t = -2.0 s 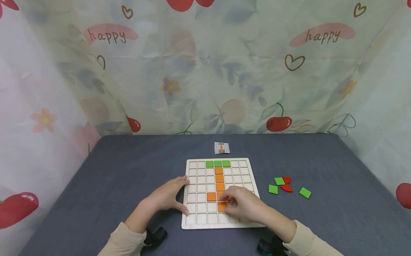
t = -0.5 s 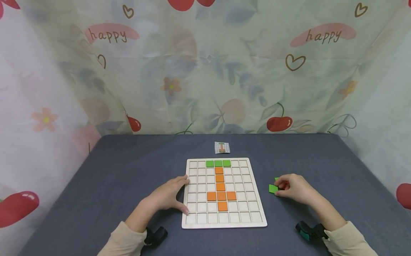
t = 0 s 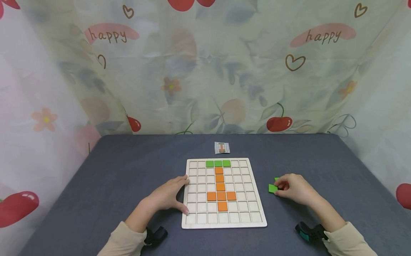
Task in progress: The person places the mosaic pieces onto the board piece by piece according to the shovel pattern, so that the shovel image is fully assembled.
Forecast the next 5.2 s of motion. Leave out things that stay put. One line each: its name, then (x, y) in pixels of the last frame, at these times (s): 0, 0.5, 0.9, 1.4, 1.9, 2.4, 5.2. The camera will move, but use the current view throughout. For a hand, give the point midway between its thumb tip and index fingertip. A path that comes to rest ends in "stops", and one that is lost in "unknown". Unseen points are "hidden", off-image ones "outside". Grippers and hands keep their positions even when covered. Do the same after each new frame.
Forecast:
green square tile: (273, 188) (267, 187) (259, 191) (252, 196) (244, 202) (238, 205) (233, 206)
right hand: (272, 188) (267, 187) (259, 190) (252, 195) (245, 200) (239, 203) (276, 180)

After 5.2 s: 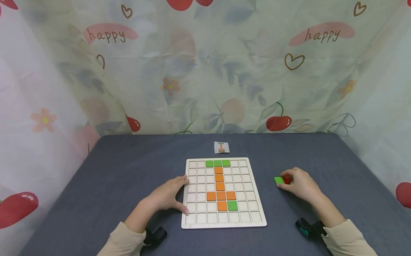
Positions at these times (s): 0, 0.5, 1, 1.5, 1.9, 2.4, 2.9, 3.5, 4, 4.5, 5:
green square tile: (279, 181) (277, 181) (276, 179) (267, 181) (256, 185) (247, 192) (240, 197) (230, 203) (220, 206) (213, 206) (212, 206)
right hand: (276, 179) (276, 181) (274, 180) (265, 181) (256, 186) (247, 193) (240, 197) (230, 203) (221, 206) (215, 205) (213, 205)

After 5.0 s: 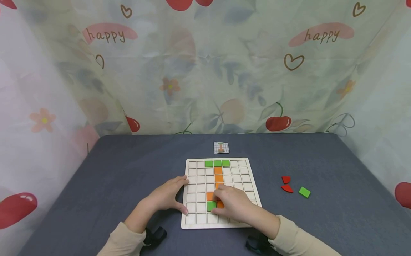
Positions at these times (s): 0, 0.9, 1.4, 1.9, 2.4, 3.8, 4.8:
red quarter-circle tile: (287, 188) (287, 188) (287, 188) (287, 188) (286, 188) (271, 189) (256, 197)
right hand: (213, 206) (224, 198) (266, 183) (286, 183) (286, 187) (268, 187) (254, 196)

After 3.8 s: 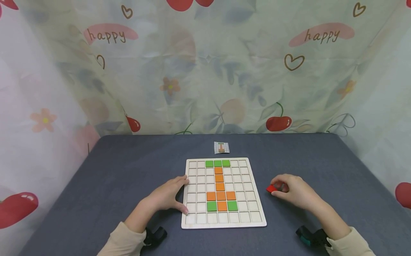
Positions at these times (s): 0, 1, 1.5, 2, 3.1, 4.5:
red quarter-circle tile: (272, 189) (257, 197) (246, 206) (239, 214) (233, 217) (234, 216)
right hand: (269, 187) (254, 196) (244, 204) (236, 211) (232, 214) (284, 185)

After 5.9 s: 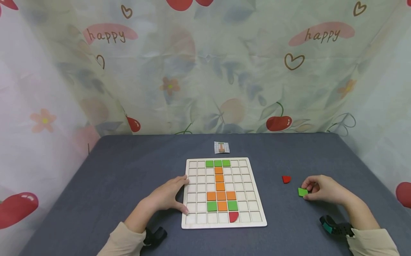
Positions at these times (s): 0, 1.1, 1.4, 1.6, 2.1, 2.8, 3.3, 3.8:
green square tile: (302, 192) (262, 196) (249, 202) (242, 206) (229, 214) (223, 217) stops
right hand: (298, 192) (260, 196) (248, 202) (241, 206) (229, 213) (223, 215) (227, 210) (258, 182)

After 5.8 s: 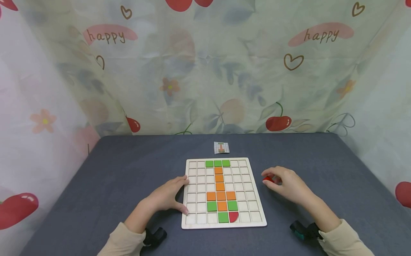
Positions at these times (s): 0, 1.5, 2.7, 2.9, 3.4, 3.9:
red quarter-circle tile: (268, 178) (228, 202) (215, 213) (215, 213) (213, 216) hidden
right hand: (261, 178) (226, 201) (214, 211) (214, 212) (213, 215) unknown

